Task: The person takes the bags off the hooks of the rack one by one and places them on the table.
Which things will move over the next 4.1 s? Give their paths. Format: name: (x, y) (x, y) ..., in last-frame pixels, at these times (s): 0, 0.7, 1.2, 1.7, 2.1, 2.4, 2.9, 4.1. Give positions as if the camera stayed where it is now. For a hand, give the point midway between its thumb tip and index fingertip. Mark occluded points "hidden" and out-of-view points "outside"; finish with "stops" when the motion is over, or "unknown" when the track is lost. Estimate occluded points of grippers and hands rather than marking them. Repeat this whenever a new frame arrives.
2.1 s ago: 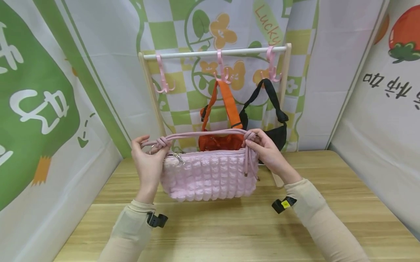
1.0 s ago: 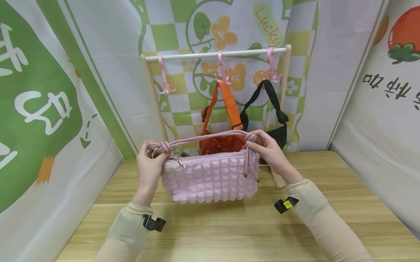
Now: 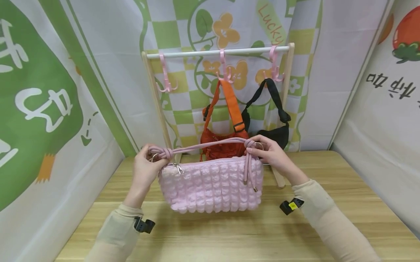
pink quilted handbag: (211, 185) (206, 193) (203, 197) (201, 202) (200, 205) (201, 205) (201, 207) (202, 214)
left hand: (161, 155) (159, 161) (157, 165) (155, 168) (155, 171) (156, 171) (157, 173) (157, 180)
right hand: (241, 147) (236, 155) (233, 159) (231, 162) (229, 165) (229, 165) (228, 165) (226, 172)

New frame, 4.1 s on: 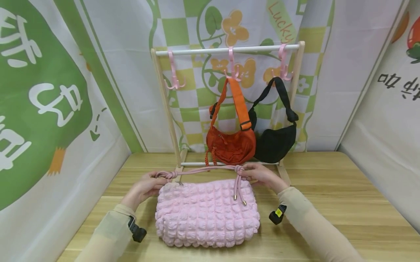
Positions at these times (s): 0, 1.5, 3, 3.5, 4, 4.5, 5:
pink quilted handbag: (207, 212) (196, 215) (187, 217) stops
left hand: (163, 177) (159, 177) (154, 180) (153, 181) stops
right hand: (232, 171) (226, 181) (221, 186) (220, 186) (219, 187) (220, 187) (226, 184)

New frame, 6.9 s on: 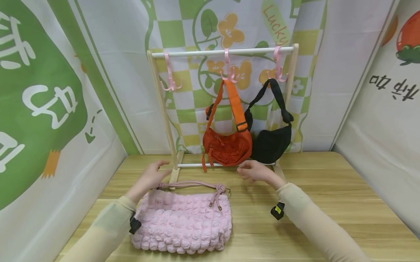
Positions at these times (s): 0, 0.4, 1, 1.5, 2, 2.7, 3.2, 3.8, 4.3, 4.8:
left hand: (166, 164) (170, 159) (178, 156) (185, 155) (189, 146) (194, 133) (196, 125) (198, 116) (199, 108) (197, 99)
right hand: (232, 169) (233, 166) (231, 162) (232, 159) (235, 153) (240, 143) (241, 136) (241, 128) (241, 123) (241, 119)

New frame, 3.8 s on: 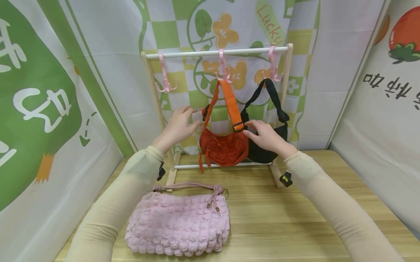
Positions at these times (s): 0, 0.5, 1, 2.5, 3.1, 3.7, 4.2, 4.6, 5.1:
left hand: (193, 117) (194, 109) (192, 100) (199, 78) (202, 70) (208, 63) (211, 60) (215, 60) (215, 60)
right hand: (237, 129) (237, 123) (237, 119) (237, 113) (237, 112) (239, 112) stops

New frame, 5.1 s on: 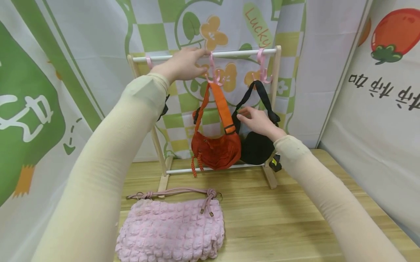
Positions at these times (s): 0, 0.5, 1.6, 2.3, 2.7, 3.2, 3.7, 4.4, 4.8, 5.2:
orange shoulder bag: (216, 151) (216, 151) (219, 150) (224, 152) (223, 152) (226, 154) (227, 154) (230, 155) stops
right hand: (232, 115) (231, 116) (226, 119) (227, 120) (227, 120) (225, 122) (228, 119) (230, 113) (232, 111) (234, 105)

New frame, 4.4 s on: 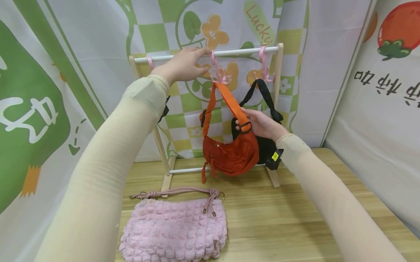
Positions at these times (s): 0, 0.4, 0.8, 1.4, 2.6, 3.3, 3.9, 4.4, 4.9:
orange shoulder bag: (232, 155) (232, 155) (233, 154) (234, 151) (236, 148) (237, 145) (237, 142) stops
right hand: (232, 112) (233, 110) (236, 105) (239, 97) (241, 84) (240, 78) (239, 73) (238, 68) (235, 67)

